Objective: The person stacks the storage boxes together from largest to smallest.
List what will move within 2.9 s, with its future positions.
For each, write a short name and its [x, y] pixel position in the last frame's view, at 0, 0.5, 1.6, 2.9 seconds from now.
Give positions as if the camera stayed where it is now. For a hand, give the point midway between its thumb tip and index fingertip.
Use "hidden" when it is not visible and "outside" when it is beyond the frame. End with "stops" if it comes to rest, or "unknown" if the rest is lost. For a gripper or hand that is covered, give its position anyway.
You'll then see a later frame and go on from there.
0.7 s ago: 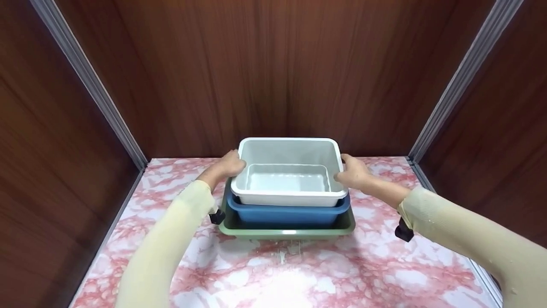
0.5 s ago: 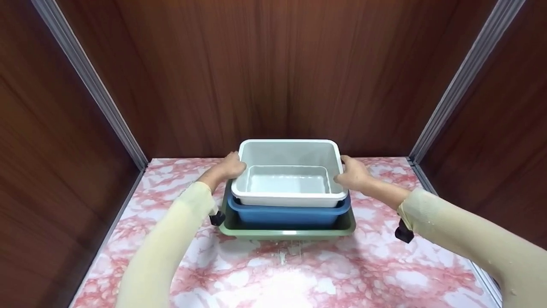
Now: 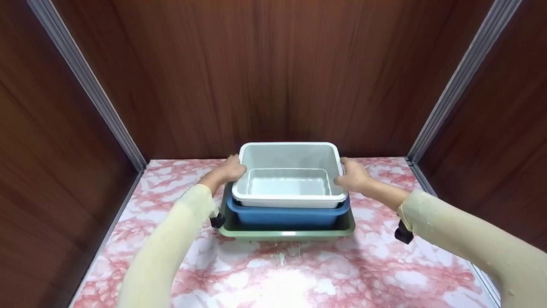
right hand: [342, 167] [341, 168] [337, 174] [337, 177]

